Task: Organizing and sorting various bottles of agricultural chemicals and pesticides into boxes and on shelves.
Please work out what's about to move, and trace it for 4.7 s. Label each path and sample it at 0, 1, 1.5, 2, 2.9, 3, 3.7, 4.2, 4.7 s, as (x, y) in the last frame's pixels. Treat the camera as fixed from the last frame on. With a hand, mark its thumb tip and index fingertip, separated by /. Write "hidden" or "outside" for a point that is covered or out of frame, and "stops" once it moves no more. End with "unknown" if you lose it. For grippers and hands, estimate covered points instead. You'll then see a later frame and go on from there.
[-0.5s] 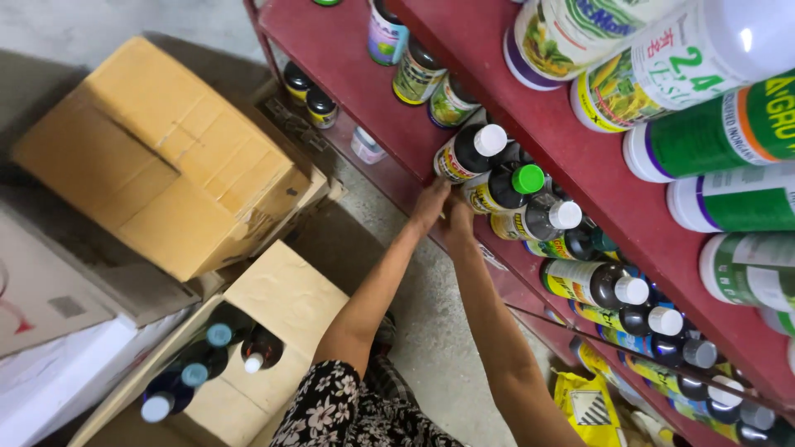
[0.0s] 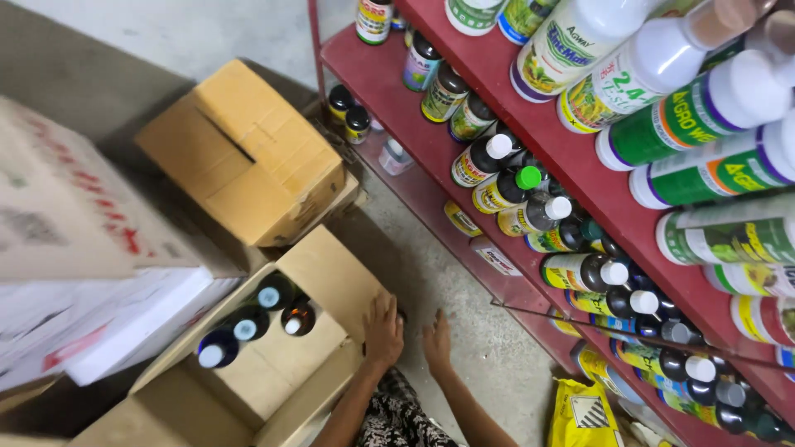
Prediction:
left hand: (400, 317)/(393, 294) outside outside outside outside outside outside outside outside
right hand: (427, 324)/(438, 311) outside/(339, 419) outside outside outside outside outside outside outside

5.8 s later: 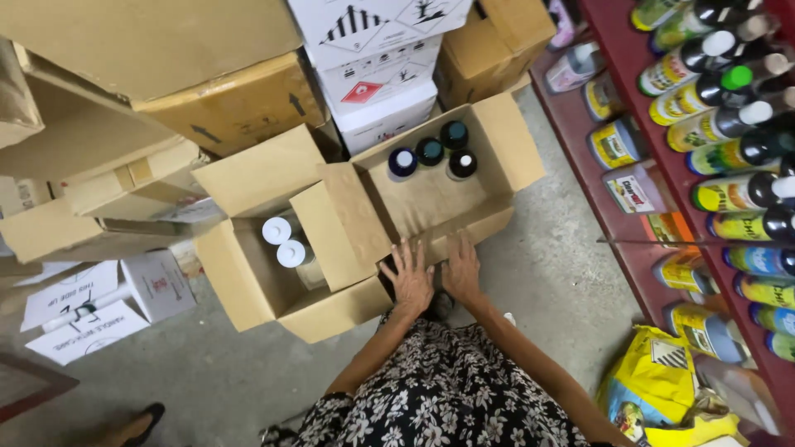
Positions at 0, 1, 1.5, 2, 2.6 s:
dark brown bottle with white cap: (462, 164) (462, 164) (454, 171) (443, 190) (411, 215)
left hand: (432, 266)/(418, 241) (446, 209)/(439, 186) (443, 216)/(435, 198) (434, 218)/(421, 211) (387, 216)/(405, 211)
right hand: (446, 264)/(451, 233) (452, 191)/(463, 166) (448, 181)/(454, 172) (440, 198)/(448, 190) (415, 217)/(424, 205)

